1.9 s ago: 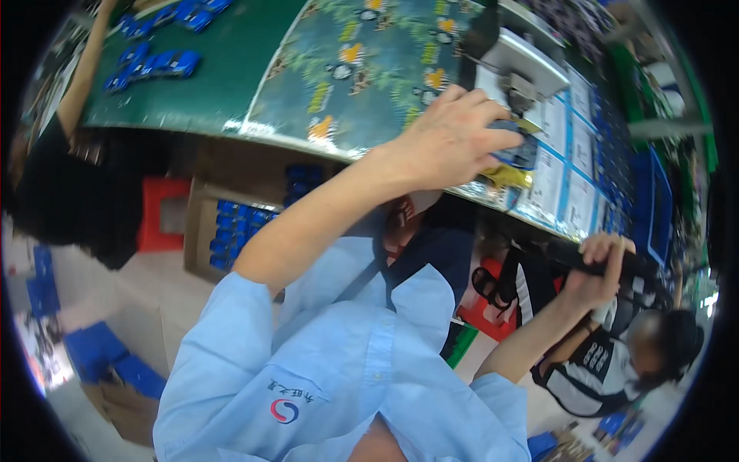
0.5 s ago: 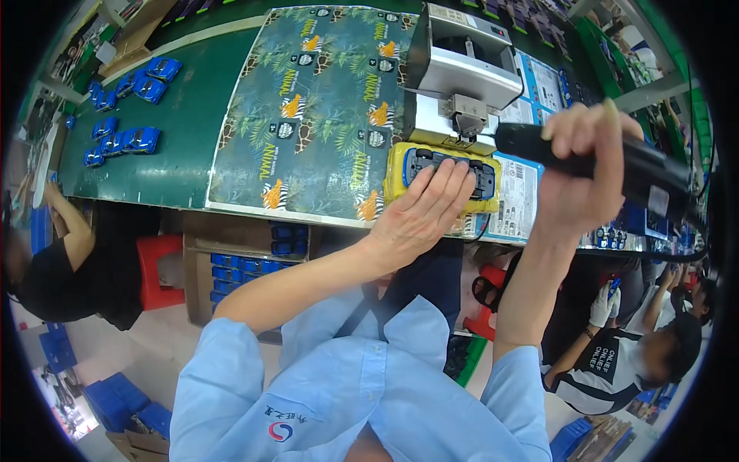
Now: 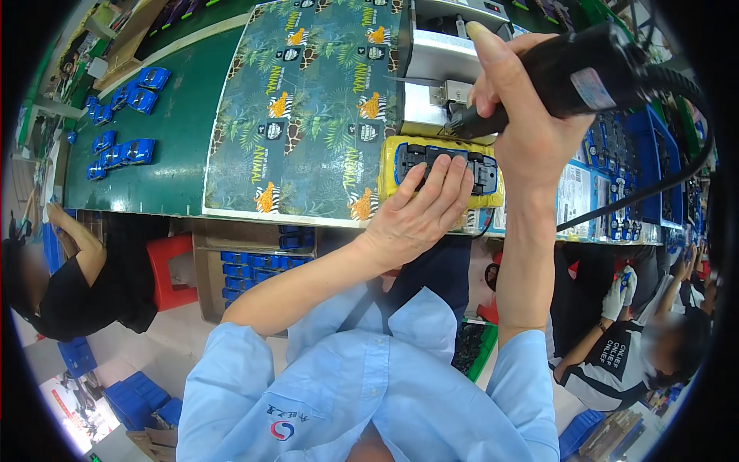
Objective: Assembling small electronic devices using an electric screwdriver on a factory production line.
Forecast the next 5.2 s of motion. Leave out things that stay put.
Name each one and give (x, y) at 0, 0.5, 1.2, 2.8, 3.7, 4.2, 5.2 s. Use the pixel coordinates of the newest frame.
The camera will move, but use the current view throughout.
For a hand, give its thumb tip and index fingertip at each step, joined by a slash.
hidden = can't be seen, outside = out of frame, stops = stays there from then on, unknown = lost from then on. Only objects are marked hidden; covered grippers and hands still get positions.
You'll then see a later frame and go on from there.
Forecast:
black electric screwdriver: (548, 83) (568, 87) (616, 186) (553, 118) (576, 142) (542, 82) (468, 134)
left hand: (444, 207)/(462, 175) (441, 206)/(463, 172) (438, 206)/(465, 174) (463, 197)/(464, 168) (456, 206)/(471, 173) (454, 206)/(469, 173) (459, 211)/(469, 186)
right hand: (484, 47)/(494, 49) (491, 34)/(506, 43) (592, 137)/(594, 139) (603, 107)/(596, 94) (627, 117)/(605, 94) (523, 39)/(500, 24) (403, 103)/(430, 116)

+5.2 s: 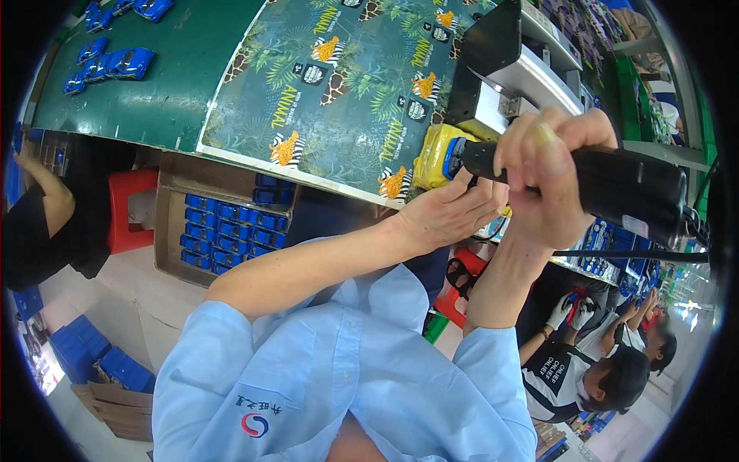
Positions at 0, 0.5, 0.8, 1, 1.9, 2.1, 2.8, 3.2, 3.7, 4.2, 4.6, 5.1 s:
black electric screwdriver: (583, 179) (584, 170) (587, 168) (573, 161) (568, 173) (573, 177) (587, 178) (590, 186) (568, 181) (570, 178) (582, 158) (565, 161)
blue toy car: (473, 165) (483, 173) (485, 175) (479, 179) (484, 174) (484, 174) (480, 162) (481, 178) (489, 185) (489, 180) (483, 179) (477, 171)
left hand: (476, 212)/(493, 192) (460, 209)/(466, 153) (450, 193)/(464, 140) (451, 192)/(461, 143) (247, 215)/(249, 203) (241, 207)/(247, 202) (436, 180)/(440, 132) (446, 186)/(448, 137) (452, 184)/(450, 147) (450, 176)/(445, 157) (437, 176)/(448, 143) (449, 190)/(468, 146)
right hand: (542, 125)/(550, 144) (589, 156)/(582, 135) (592, 149)/(582, 129) (591, 137)/(583, 127) (567, 141)/(575, 144) (561, 144)/(571, 144) (556, 136)/(564, 134) (570, 148)/(571, 143) (545, 140)/(554, 140) (545, 140)/(553, 143) (545, 115)/(551, 118) (580, 150)/(581, 152)

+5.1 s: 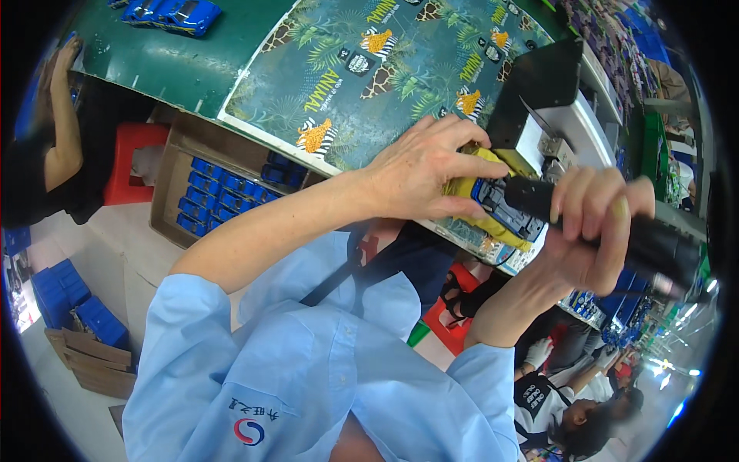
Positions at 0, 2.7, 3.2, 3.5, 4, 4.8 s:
black electric screwdriver: (600, 225) (585, 211) (595, 221) (599, 192) (587, 199) (579, 225)
blue toy car: (506, 206) (517, 220) (502, 201) (502, 194) (496, 194) (495, 192)
left hand: (472, 215)/(503, 178) (494, 205)/(512, 199) (457, 219)/(500, 183) (457, 218)/(499, 178) (474, 216)/(500, 174) (479, 227)/(511, 176)
right hand: (617, 220)/(615, 221) (626, 194)/(624, 196) (625, 242)/(633, 224) (645, 195)/(636, 178) (611, 204)/(622, 186) (592, 260)/(616, 240)

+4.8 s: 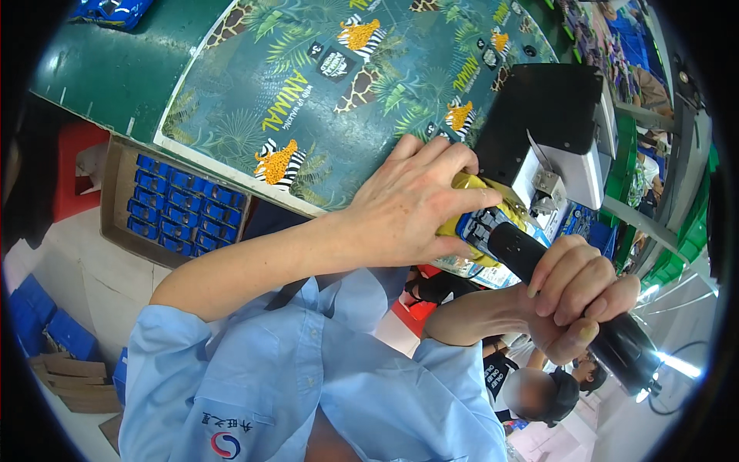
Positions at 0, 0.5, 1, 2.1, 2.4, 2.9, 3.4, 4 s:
black electric screwdriver: (572, 295) (601, 361) (557, 288) (552, 277) (553, 296) (546, 321) (548, 348) (539, 375)
blue toy car: (485, 231) (503, 249) (504, 249) hidden hidden hidden hidden hidden
left hand: (456, 248)/(497, 201) (447, 238)/(484, 188) (485, 245)/(513, 227) unknown
right hand: (579, 339)/(602, 310) (608, 387)/(627, 370) (566, 268)/(569, 271) (562, 262)/(567, 260) (562, 277)/(562, 280) (552, 306)/(556, 305) (546, 338)/(547, 330) (528, 367)/(537, 359)

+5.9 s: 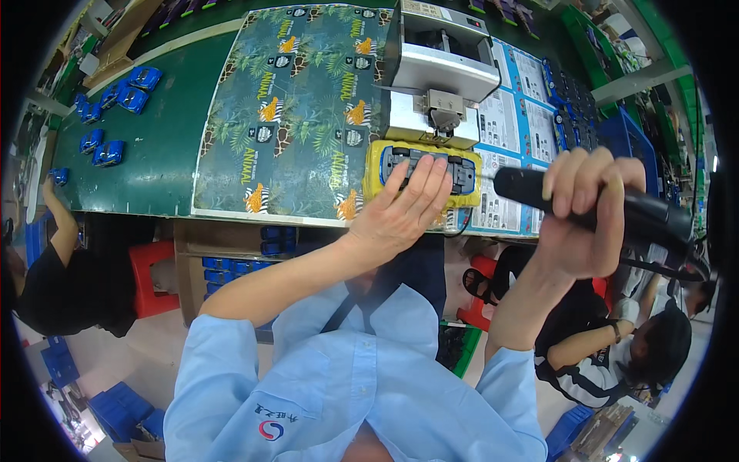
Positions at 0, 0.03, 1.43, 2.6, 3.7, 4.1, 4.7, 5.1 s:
black electric screwdriver: (595, 206) (592, 193) (567, 170) (545, 120) (445, 136) (443, 141) (503, 153) (574, 211)
blue toy car: (428, 171) (427, 171) (430, 172) (429, 174) (425, 175) (428, 178) (413, 169) (452, 191)
left hand: (425, 210)/(443, 177) (424, 210)/(443, 178) (426, 208)/(446, 179) (433, 211)/(447, 181) (437, 223)/(453, 199) (438, 226)/(455, 202) (432, 215)/(446, 190) (426, 198)/(444, 143)
right hand: (608, 188)/(609, 174) (603, 171)/(606, 157) (537, 132)/(544, 138) (536, 82)/(538, 84) (411, 117)/(430, 124) (411, 146)/(442, 125) (462, 125)/(470, 122) (570, 175)/(570, 182)

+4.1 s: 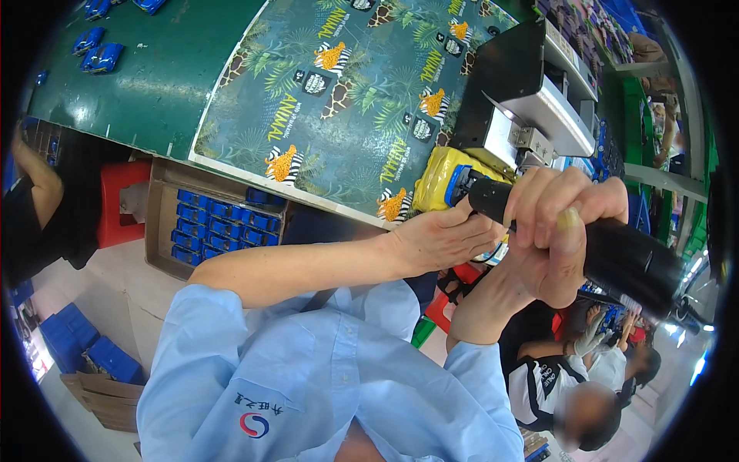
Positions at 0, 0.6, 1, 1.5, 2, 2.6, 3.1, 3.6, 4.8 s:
black electric screwdriver: (577, 237) (608, 270) (588, 280) (575, 266) (577, 263) (568, 300) (564, 362) (561, 369) (630, 257)
blue toy car: (473, 194) (475, 189) (531, 252) (536, 264) (83, 65) (63, 81) stops
blue toy car: hidden hidden hidden hidden hidden hidden (580, 205) (580, 229) (483, 194)
left hand: (464, 244)/(491, 228) (465, 233)/(489, 215) (476, 223)/(524, 185) (479, 215)/(543, 173) (108, 67)/(123, 36) (519, 153)/(565, 157) (568, 188)/(582, 188) (563, 227)/(582, 221) (462, 225)/(497, 202)
right hand: (547, 222)/(578, 214) (600, 233)/(601, 228) (599, 252)/(596, 256) (587, 246)/(589, 241) (587, 243)/(587, 240) (553, 279)/(560, 280) (545, 354)/(551, 348) (544, 356)/(554, 352) (649, 234)/(651, 226)

